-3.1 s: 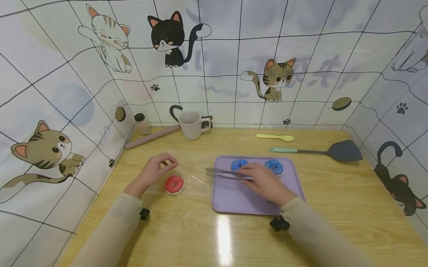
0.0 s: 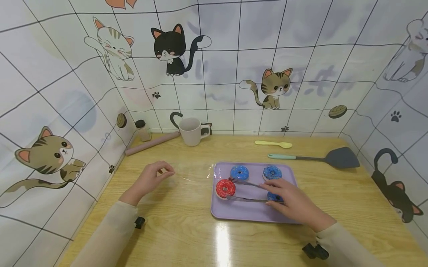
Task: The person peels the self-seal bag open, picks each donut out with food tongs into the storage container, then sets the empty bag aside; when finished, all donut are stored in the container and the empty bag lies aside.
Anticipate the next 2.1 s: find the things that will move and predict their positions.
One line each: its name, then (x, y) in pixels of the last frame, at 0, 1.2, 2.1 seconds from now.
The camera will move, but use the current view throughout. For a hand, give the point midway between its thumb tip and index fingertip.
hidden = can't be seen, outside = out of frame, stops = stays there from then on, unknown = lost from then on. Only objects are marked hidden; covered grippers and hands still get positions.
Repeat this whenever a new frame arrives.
metal food tongs: (253, 192) (268, 202) (328, 185)
red frosted donut: (225, 188) (237, 196) (237, 196)
left hand: (176, 173) (168, 175) (169, 180)
right hand: (265, 195) (280, 206) (337, 194)

